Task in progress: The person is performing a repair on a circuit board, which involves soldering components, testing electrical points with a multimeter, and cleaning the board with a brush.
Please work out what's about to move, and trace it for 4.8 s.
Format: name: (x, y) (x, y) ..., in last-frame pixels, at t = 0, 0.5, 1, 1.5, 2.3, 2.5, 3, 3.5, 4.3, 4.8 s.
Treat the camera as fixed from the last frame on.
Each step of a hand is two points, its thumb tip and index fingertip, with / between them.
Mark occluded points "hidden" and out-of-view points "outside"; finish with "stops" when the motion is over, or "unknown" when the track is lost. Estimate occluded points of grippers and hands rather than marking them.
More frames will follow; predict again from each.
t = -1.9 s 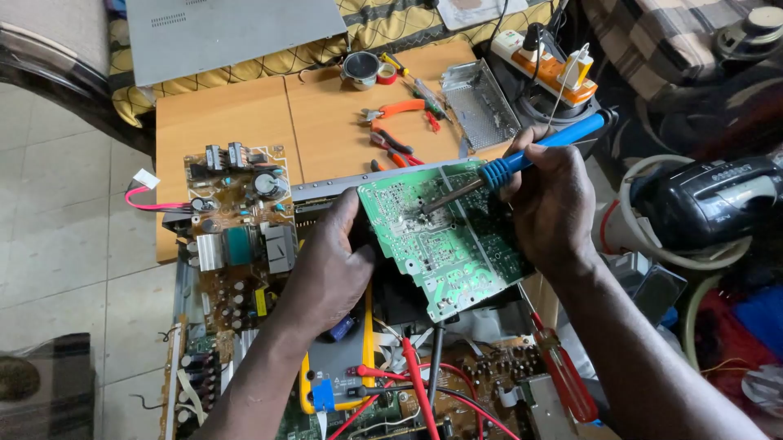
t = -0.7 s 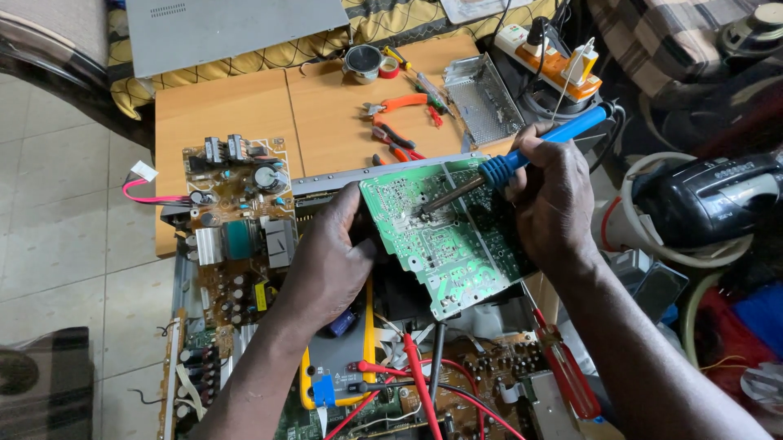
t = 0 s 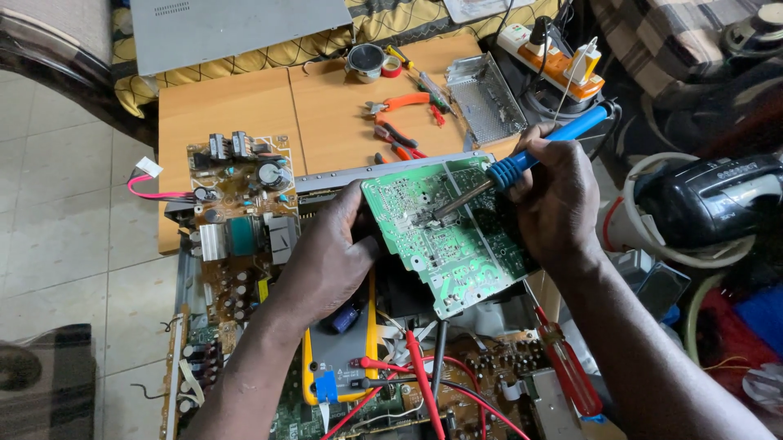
left hand: (387, 238)/(390, 161) (386, 241)/(387, 163) (374, 250)/(376, 171) (377, 244)/(383, 158) (384, 240)/(398, 156) (380, 240)/(393, 156) (385, 236)/(400, 154) (388, 235)/(404, 153) (377, 233)/(397, 165) (342, 265)/(342, 243)

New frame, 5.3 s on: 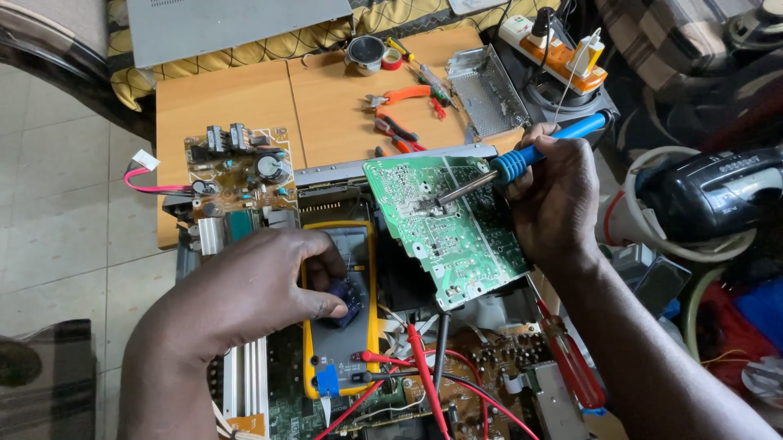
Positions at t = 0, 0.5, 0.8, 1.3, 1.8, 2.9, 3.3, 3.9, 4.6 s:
green circuit board: (448, 225) (444, 227) (444, 227) (444, 224) (422, 165) (418, 157) stops
blue soldering iron: (525, 158) (524, 156) (526, 155) (541, 157) (544, 148) (511, 159) stops
left hand: (341, 312)/(320, 292) (340, 177)/(359, 184) (386, 205)/(347, 191) (379, 207)/(356, 179) (365, 182)/(380, 153) (361, 180)/(368, 140) (363, 181)/(370, 139) (357, 181)/(369, 150) (360, 180)/(371, 152)
right hand: (544, 143)/(532, 145) (543, 141)/(532, 144) (545, 139)/(531, 140) (561, 141)/(550, 143) (569, 137)/(553, 140) (526, 151)/(518, 152) (526, 150)/(516, 152) (531, 151)/(523, 149) (531, 144)/(523, 151)

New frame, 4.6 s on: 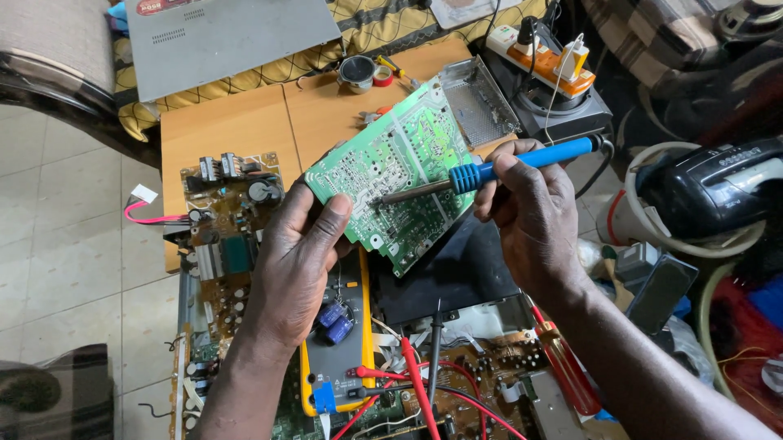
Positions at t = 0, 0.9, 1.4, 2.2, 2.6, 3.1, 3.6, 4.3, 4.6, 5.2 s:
blue soldering iron: (487, 172) (511, 164) (489, 172) (507, 166) (492, 170) (491, 172) (498, 170) (521, 160) (547, 154) (578, 146)
left hand: (341, 203)/(353, 175) (342, 203)/(356, 173) (342, 202)/(354, 171) (341, 204)/(355, 181) (342, 204)/(352, 169) (342, 203)/(351, 166) (342, 203)/(353, 172) (331, 205)/(313, 167) (327, 201)/(331, 158) (321, 203)/(306, 165)
right hand: (505, 159)/(499, 165) (525, 155)/(517, 158) (504, 160)/(499, 162) (524, 154)/(516, 158) (510, 158)/(503, 159) (505, 159)/(499, 162) (513, 160)/(503, 164) (539, 149)/(535, 153) (570, 145)/(559, 145) (593, 139)/(585, 146)

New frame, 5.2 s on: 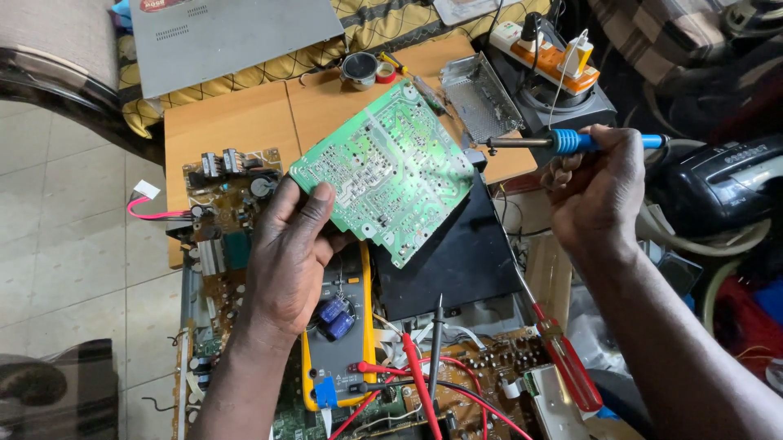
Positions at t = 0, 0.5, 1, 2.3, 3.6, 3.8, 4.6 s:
green circuit board: (388, 171) (377, 169) stops
blue soldering iron: (580, 142) (582, 136) (550, 144) (519, 151) (505, 127) (506, 152) (476, 166)
left hand: (321, 198)/(307, 160) (313, 196)/(284, 174) (313, 195)/(288, 168) (314, 196)/(289, 165) (316, 196)/(317, 148) (313, 194)/(313, 149) (317, 191)/(335, 163)
right hand: (595, 135)/(588, 142) (591, 130)/(585, 135) (569, 149)/(568, 153) (551, 167)/(523, 167) (529, 140)/(513, 124) (526, 150)/(516, 154) (494, 165)/(476, 156)

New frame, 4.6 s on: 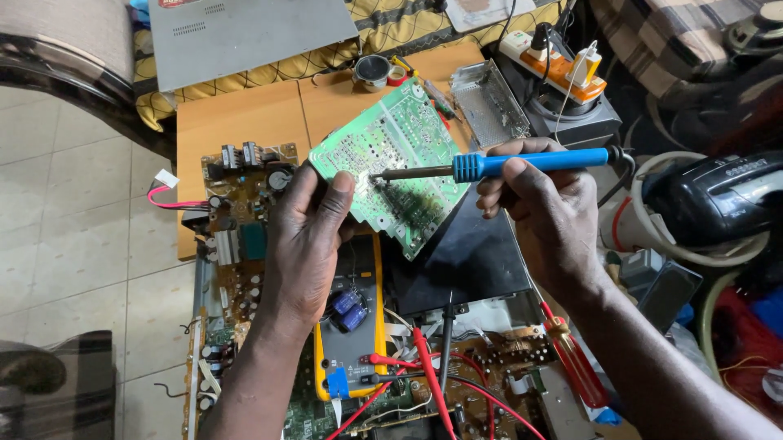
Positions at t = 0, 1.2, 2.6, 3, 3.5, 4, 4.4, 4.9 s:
blue soldering iron: (494, 165) (489, 168) (554, 151) (547, 148) (532, 150) (531, 147) (563, 127) (519, 127)
left hand: (343, 183)/(357, 158) (344, 185)/(353, 160) (339, 188)/(310, 159) (342, 183)/(352, 152) (343, 184)/(355, 156) (341, 182)/(356, 161) (331, 188)/(305, 165) (330, 188)/(303, 164)
right hand: (512, 164)/(495, 156) (508, 165)/(486, 161) (592, 170)/(578, 172) (581, 177)/(559, 171) (565, 179)/(543, 174) (568, 176)/(544, 171) (603, 146)/(591, 154) (558, 136)/(543, 127)

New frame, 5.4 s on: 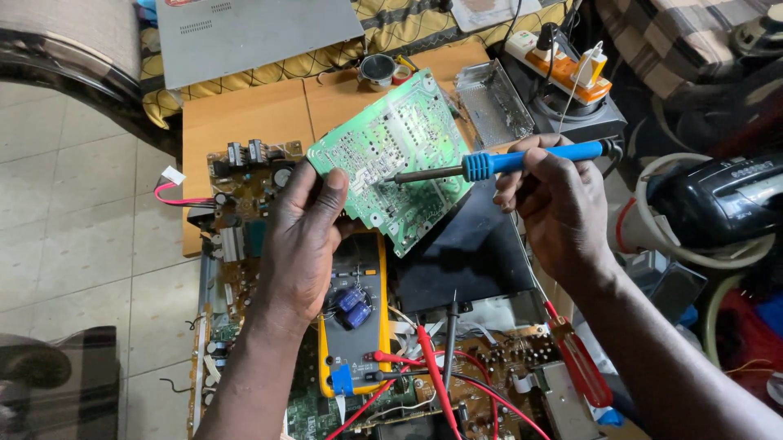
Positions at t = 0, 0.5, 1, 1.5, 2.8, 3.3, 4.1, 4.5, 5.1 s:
blue soldering iron: (503, 163) (494, 164) (493, 164) (497, 162) (509, 160) (499, 163) (496, 164) (499, 164) (522, 155)
left hand: (334, 184)/(307, 159) (339, 186)/(325, 149) (342, 185)/(336, 145) (345, 184)/(341, 143) (341, 186)/(314, 156) (341, 186)/(315, 155) (344, 184)/(339, 148) (341, 187)/(320, 152) (341, 185)/(314, 152)
right hand: (531, 157)/(517, 156) (524, 153)/(513, 165) (522, 151)/(506, 167) (525, 150)/(515, 165) (538, 150)/(531, 163) (527, 149)/(516, 167) (526, 152)/(517, 174) (527, 152)/(522, 164) (555, 150)/(538, 158)

